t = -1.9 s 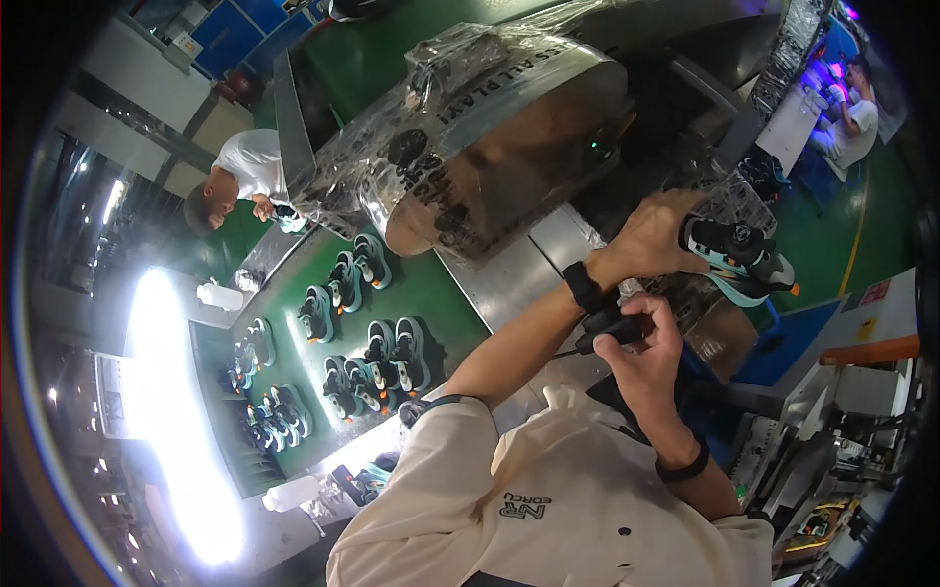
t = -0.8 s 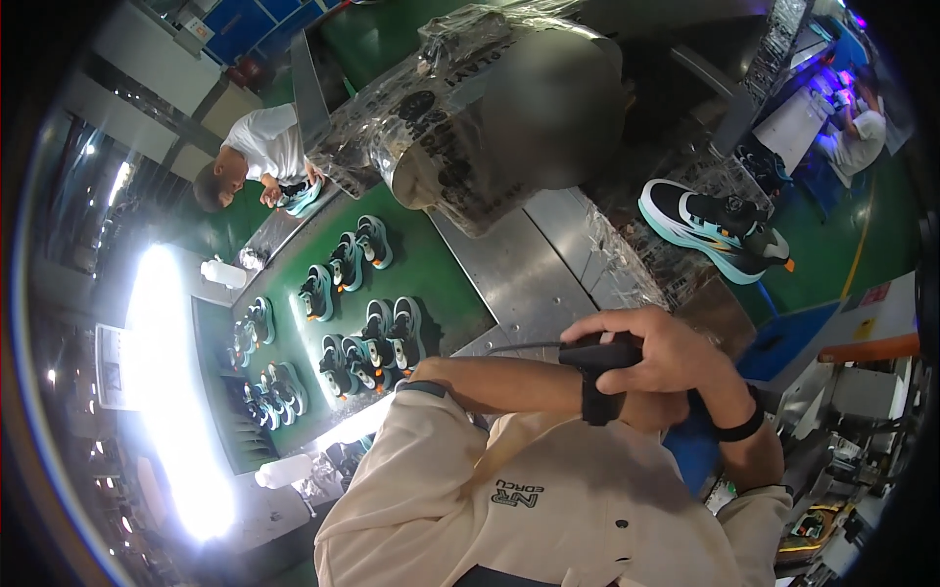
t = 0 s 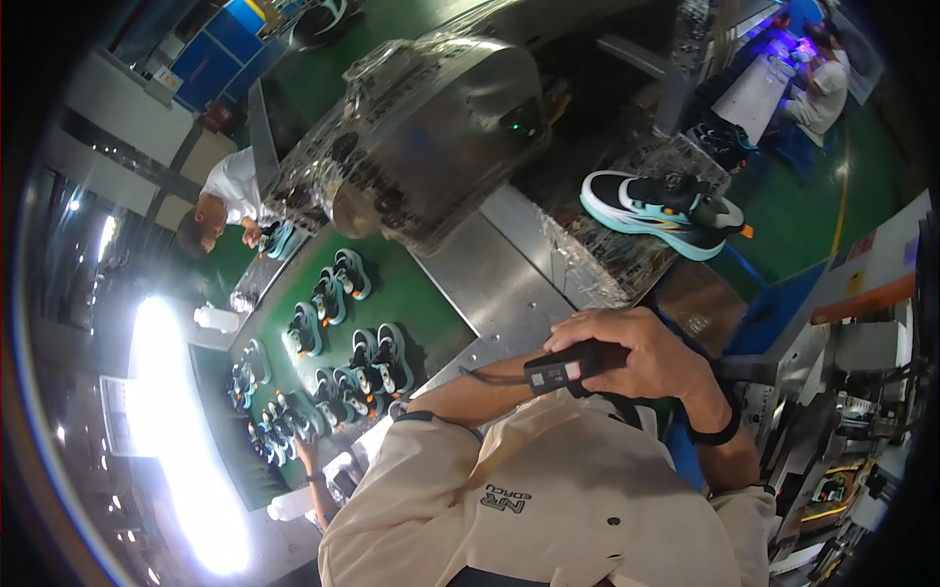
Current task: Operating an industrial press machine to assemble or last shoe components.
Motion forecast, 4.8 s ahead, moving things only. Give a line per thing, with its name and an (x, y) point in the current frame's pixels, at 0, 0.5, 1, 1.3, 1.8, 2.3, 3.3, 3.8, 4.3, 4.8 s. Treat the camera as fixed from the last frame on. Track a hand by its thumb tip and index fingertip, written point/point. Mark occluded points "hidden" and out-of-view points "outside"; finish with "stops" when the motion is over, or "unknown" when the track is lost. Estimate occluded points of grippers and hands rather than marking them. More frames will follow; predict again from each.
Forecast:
black and turquoise sneaker: (664, 214) (657, 210) (811, 440) (785, 579) outside (818, 496) (829, 491) hidden hidden hidden
black and turquoise sneaker: hidden hidden (828, 493) (828, 493) (828, 489) (820, 462) (608, 419) (425, 332) (368, 362) hidden
left hand: (663, 339)/(664, 324) (619, 284)/(609, 265) (805, 412)/(834, 377) (825, 509)/(847, 479) (820, 492)/(824, 480) (799, 465)/(801, 431) (596, 430)/(589, 427) (426, 329)/(427, 334) (295, 221)/(298, 221) (301, 38)/(295, 47)
right hand: (584, 378)/(561, 338) (669, 227)/(669, 176) (799, 483)/(812, 457) outside outside (837, 489)/(833, 500) (740, 433)/(745, 426) (759, 257)/(764, 243) (718, 194)/(725, 171) (688, 196)/(690, 166)

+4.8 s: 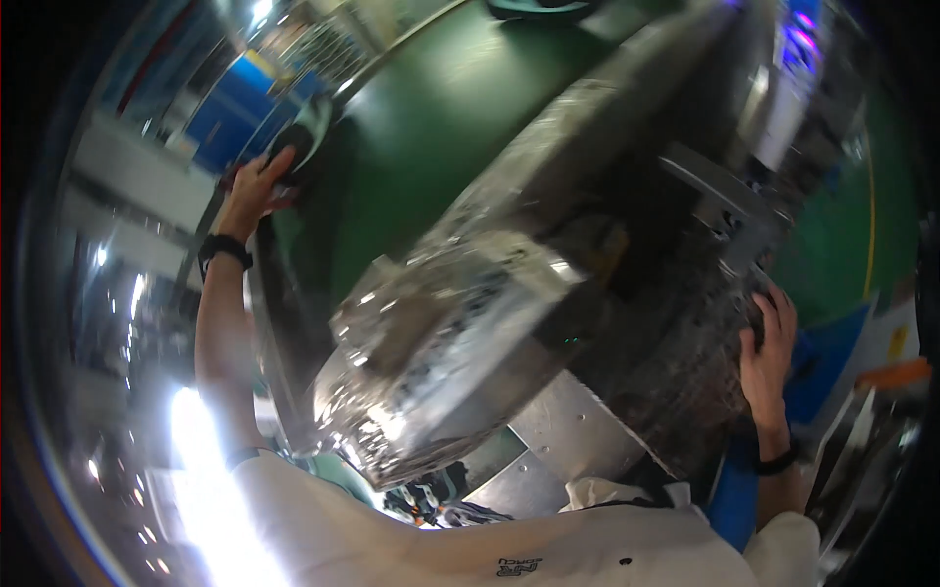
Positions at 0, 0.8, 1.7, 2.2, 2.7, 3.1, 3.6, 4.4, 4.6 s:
black and turquoise sneaker: (298, 141) (733, 376) (732, 337) hidden hidden hidden hidden hidden hidden
black and turquoise sneaker: hidden hidden hidden hidden hidden hidden hidden (678, 583) (579, 556)
left hand: (284, 158)/(283, 162) (634, 435)/(685, 376) (692, 403)/(661, 341) unknown
right hand: (754, 330)/(760, 297) (776, 419)/(770, 325) (733, 382)/(765, 340) unknown

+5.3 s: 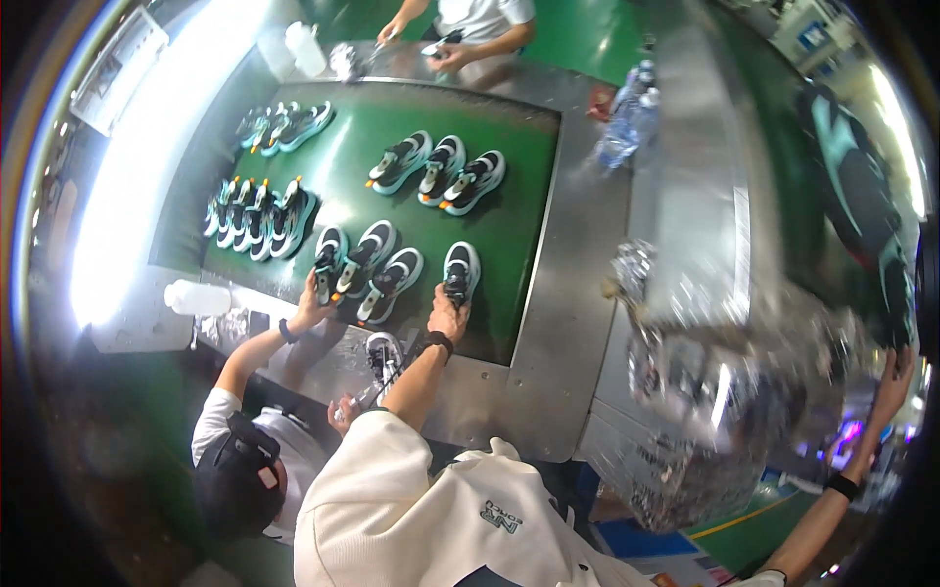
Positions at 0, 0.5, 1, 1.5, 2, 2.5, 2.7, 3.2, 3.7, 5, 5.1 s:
black and turquoise sneaker: (460, 276) (452, 283) (498, 191) stops
black and turquoise sneaker: (896, 301) (871, 422) (782, 572) outside outside outside outside outside outside hidden hidden
black and turquoise sneaker: hidden hidden hidden hidden outside outside outside outside outside (433, 274) (438, 271)
left hand: (463, 307)/(440, 287) (457, 305)/(437, 290) (540, 303)/(541, 280) outside outside outside outside outside outside (439, 303)/(419, 289) (448, 302)/(427, 286)

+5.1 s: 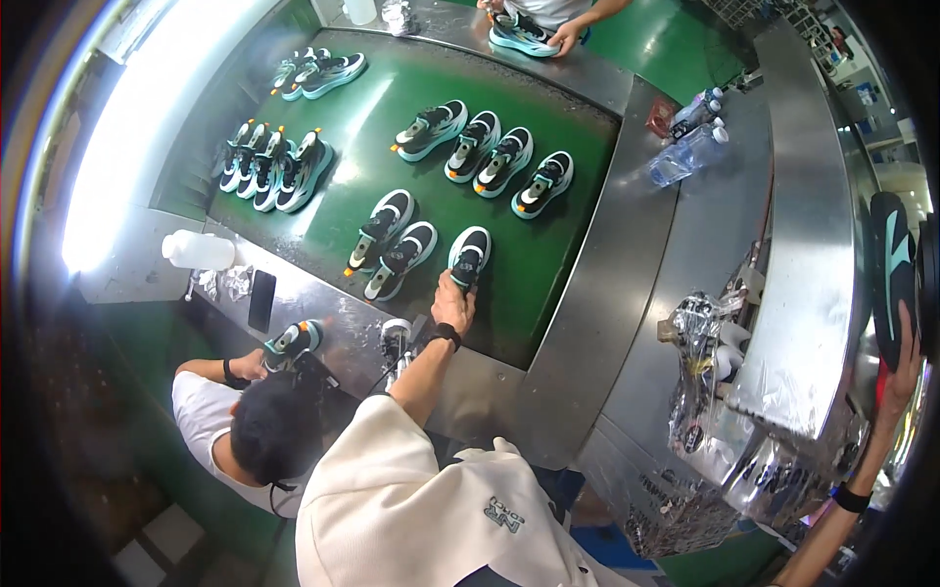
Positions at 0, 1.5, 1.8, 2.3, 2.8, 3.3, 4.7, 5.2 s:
black and turquoise sneaker: (468, 260) hidden hidden hidden hidden hidden (440, 277) (440, 277)
black and turquoise sneaker: (891, 276) outside outside outside outside outside hidden hidden
black and turquoise sneaker: hidden outside outside outside outside outside (476, 286) (476, 286)
left hand: (470, 292)/(451, 271) outside outside outside outside outside (543, 506)/(564, 484) (536, 548)/(549, 539)
right hand: (895, 335)/(900, 298) outside outside outside outside outside (601, 527)/(609, 513) (526, 538)/(529, 513)

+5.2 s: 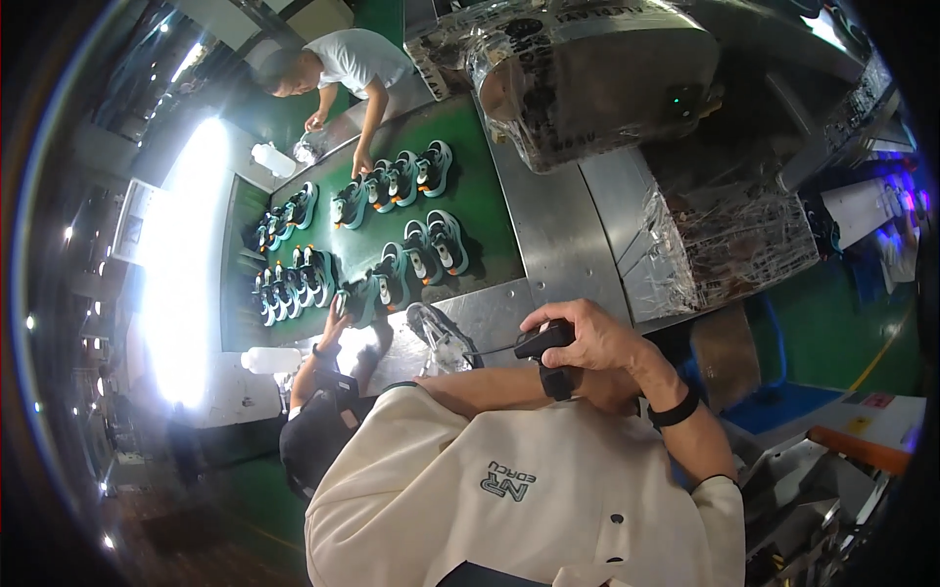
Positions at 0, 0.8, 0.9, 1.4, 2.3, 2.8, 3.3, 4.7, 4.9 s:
black and turquoise sneaker: hidden hidden hidden hidden outside outside (890, 210) outside outside
left hand: (627, 410)/(638, 394) (660, 317)/(657, 294) (674, 299)/(671, 273) (703, 312)/(710, 275) outside outside (804, 64)/(877, 96) outside/(753, 585) (743, 571)/(778, 553)
right hand: (546, 362)/(529, 331) (646, 399)/(626, 388) (635, 400)/(613, 391) (703, 392)/(716, 387) (760, 233)/(765, 226) (763, 238)/(769, 234) (877, 380)/(918, 331) outside outside

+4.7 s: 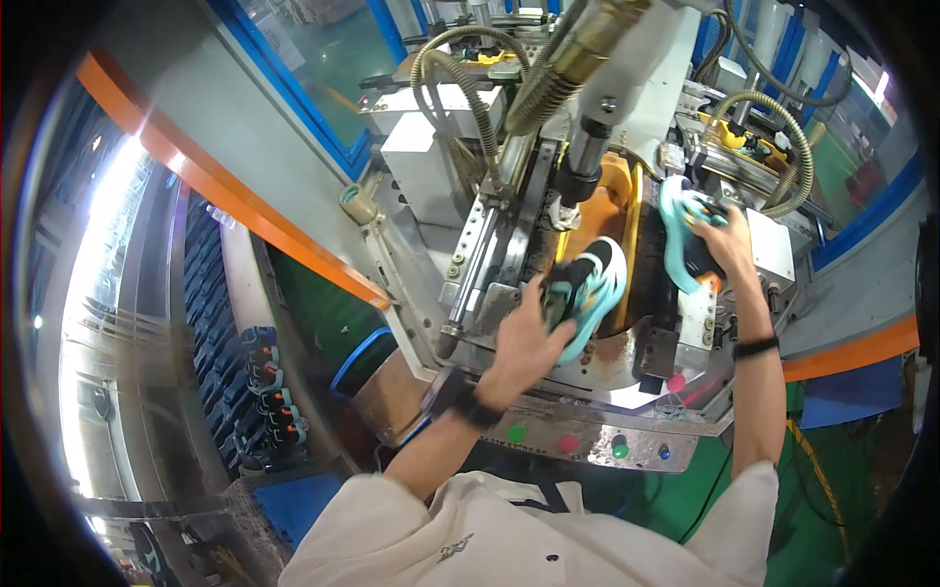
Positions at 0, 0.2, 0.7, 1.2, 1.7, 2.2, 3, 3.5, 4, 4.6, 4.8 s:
black and turquoise sneaker: (587, 296) (470, 379) (369, 499) (413, 513) (424, 520) outside outside outside outside hidden hidden
black and turquoise sneaker: (690, 232) (606, 228) (593, 230) (593, 230) (593, 230) hidden hidden hidden hidden hidden hidden
black and turquoise sneaker: hidden hidden hidden hidden hidden hidden hidden (114, 464) (165, 565) (339, 529) (550, 416)
left hand: (567, 325)/(537, 278) (471, 432)/(430, 379) (388, 527)/(363, 513) (419, 544)/(390, 531) (432, 542)/(405, 528) outside outside outside outside (359, 565)/(335, 512) (530, 464)/(492, 397)
right hand: (693, 224)/(711, 213) (606, 203)/(625, 199) (513, 366)/(511, 359) (499, 400)/(498, 393) (610, 47)/(631, 12) (244, 289)/(236, 267) (124, 475)/(108, 470) (119, 464)/(114, 455) (170, 561)/(138, 556) (410, 581)/(381, 518) (563, 443)/(584, 400)

